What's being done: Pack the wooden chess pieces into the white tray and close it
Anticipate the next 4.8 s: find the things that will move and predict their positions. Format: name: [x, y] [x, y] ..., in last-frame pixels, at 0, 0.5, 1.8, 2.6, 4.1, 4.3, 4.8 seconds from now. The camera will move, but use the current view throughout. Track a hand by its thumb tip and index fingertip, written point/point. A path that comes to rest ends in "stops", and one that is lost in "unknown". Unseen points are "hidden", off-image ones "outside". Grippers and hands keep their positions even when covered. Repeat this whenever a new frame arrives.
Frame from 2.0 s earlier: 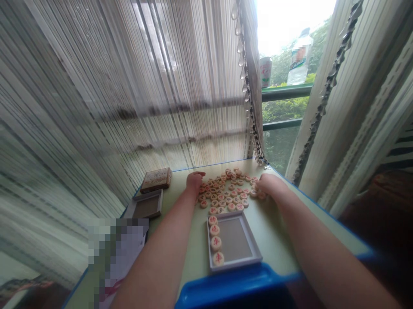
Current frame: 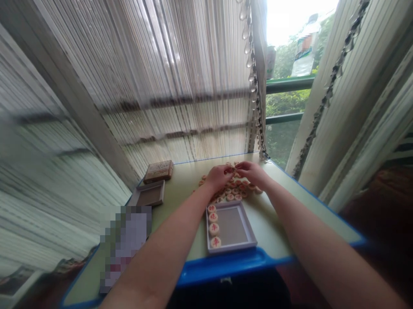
left hand: [234, 173]/[233, 171] [228, 177]/[224, 176] [227, 163]/[225, 162] [226, 167]/[224, 167] [221, 168]/[223, 167] [220, 166]/[223, 164] [217, 161]/[221, 161]
right hand: [236, 171]/[234, 168] [245, 166]/[242, 167] [246, 161]/[243, 161] [242, 162]/[242, 166] [231, 162]/[229, 162] [226, 166]/[225, 165] [230, 163]/[224, 163]

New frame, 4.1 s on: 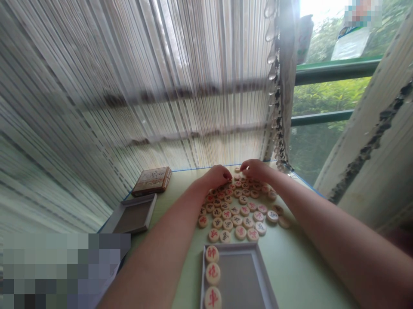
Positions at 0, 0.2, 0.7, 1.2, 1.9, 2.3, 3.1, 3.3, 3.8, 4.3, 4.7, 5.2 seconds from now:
left hand: [229, 181]/[232, 180] [229, 179]/[232, 175] [224, 171]/[230, 171] [223, 174]/[229, 174] [251, 176]/[257, 177] [252, 188]/[258, 188] [271, 202]/[266, 196] [279, 220]/[274, 207] [271, 231]/[269, 218] [270, 205]/[265, 200] [250, 183]/[247, 182] [255, 176]/[254, 175]
right hand: [243, 173]/[240, 173] [236, 179]/[235, 177] [241, 175]/[233, 174] [245, 170]/[242, 167] [265, 176]/[257, 173] [267, 186]/[262, 185] [268, 182]/[269, 181] [270, 182]/[270, 179] [277, 185]/[269, 182] [286, 219]/[283, 210] [285, 211]/[283, 218] [282, 205]/[285, 212]

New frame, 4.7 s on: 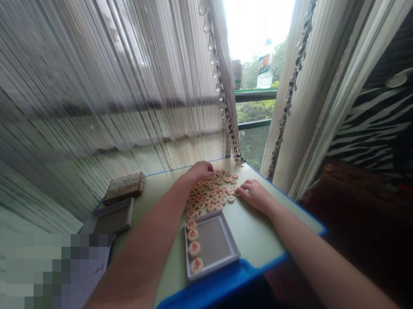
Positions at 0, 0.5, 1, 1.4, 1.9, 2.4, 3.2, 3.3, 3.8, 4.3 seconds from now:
left hand: [215, 174]/[213, 174] [217, 168]/[217, 168] [182, 190]/[183, 188] [184, 193]/[189, 190] [179, 195]/[182, 185] [182, 196]/[186, 192] [173, 199]/[177, 193] [172, 199]/[176, 191] [183, 196]/[183, 195] [179, 197]/[180, 192]
right hand: [238, 188]/[239, 194] [236, 185]/[239, 190] [239, 186]/[238, 189] [236, 195]/[232, 193] [219, 181]/[216, 177] [224, 187]/[217, 186] [214, 201]/[210, 200] [213, 204]/[209, 203] [209, 205]/[205, 204] [210, 204]/[206, 205]

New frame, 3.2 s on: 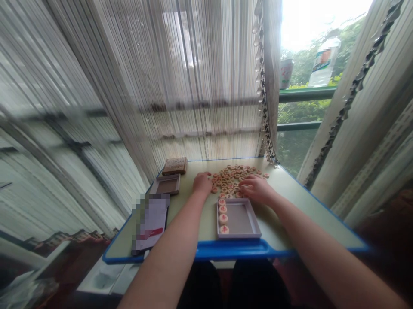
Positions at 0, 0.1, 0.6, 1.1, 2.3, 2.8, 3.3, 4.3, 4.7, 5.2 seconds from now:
round wooden chess piece with red horse character: hidden hidden hidden hidden hidden hidden hidden hidden [211, 175] [221, 182]
left hand: [208, 179]/[211, 176] [207, 179]/[211, 174] [216, 178]/[216, 179] [213, 178]/[214, 175] [217, 186]/[224, 182] [217, 193]/[218, 191] [207, 185]/[210, 178] [210, 181]/[211, 178] [213, 176]/[211, 175] [222, 182]/[218, 178]
right hand: [242, 188]/[239, 186] [241, 190]/[237, 189] [237, 190]/[234, 189] [238, 189]/[234, 190] [240, 189]/[236, 190] [240, 189]/[237, 190] [246, 181]/[245, 179] [260, 183]/[255, 180] [253, 180]/[249, 178] [231, 194]/[229, 183]

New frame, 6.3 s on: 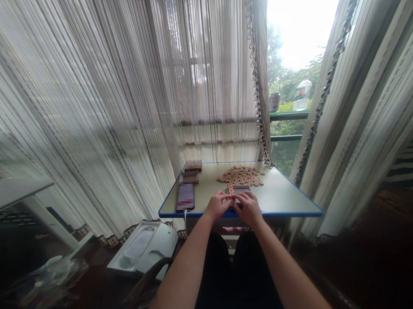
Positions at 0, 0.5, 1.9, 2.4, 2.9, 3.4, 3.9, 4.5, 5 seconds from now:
left hand: [231, 201]/[233, 196] [233, 200]/[233, 197] [229, 196]/[224, 189] [233, 167]/[232, 167] [233, 172]/[233, 172] [237, 175]/[236, 174] stops
right hand: [234, 202]/[232, 197] [235, 201]/[233, 200] [248, 196]/[244, 193] [250, 164]/[246, 163] [241, 175]/[239, 175] [241, 178]/[239, 179] [241, 180]/[240, 180] [240, 176]/[238, 175] [238, 175]/[237, 175]

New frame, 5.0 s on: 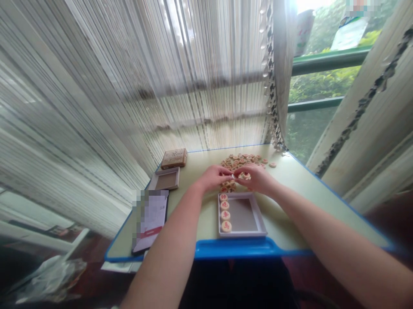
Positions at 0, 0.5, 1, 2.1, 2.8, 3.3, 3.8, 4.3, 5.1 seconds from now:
round wooden chess piece with red character: [232, 176] [233, 182] [233, 196] stops
left hand: [235, 179]/[236, 176] [229, 186]/[232, 182] [221, 189]/[221, 188] [222, 184]/[221, 190] [220, 183]/[220, 190] [220, 184]/[219, 190] [215, 171]/[218, 178] [248, 154]/[246, 148] [249, 170]/[256, 169]
right hand: [236, 179]/[234, 177] [235, 186]/[234, 184] [236, 203]/[235, 200] [235, 204]/[233, 201] [238, 198]/[237, 192] [241, 189]/[239, 188] [243, 179]/[242, 180] [265, 158]/[261, 158] [262, 172]/[262, 173]

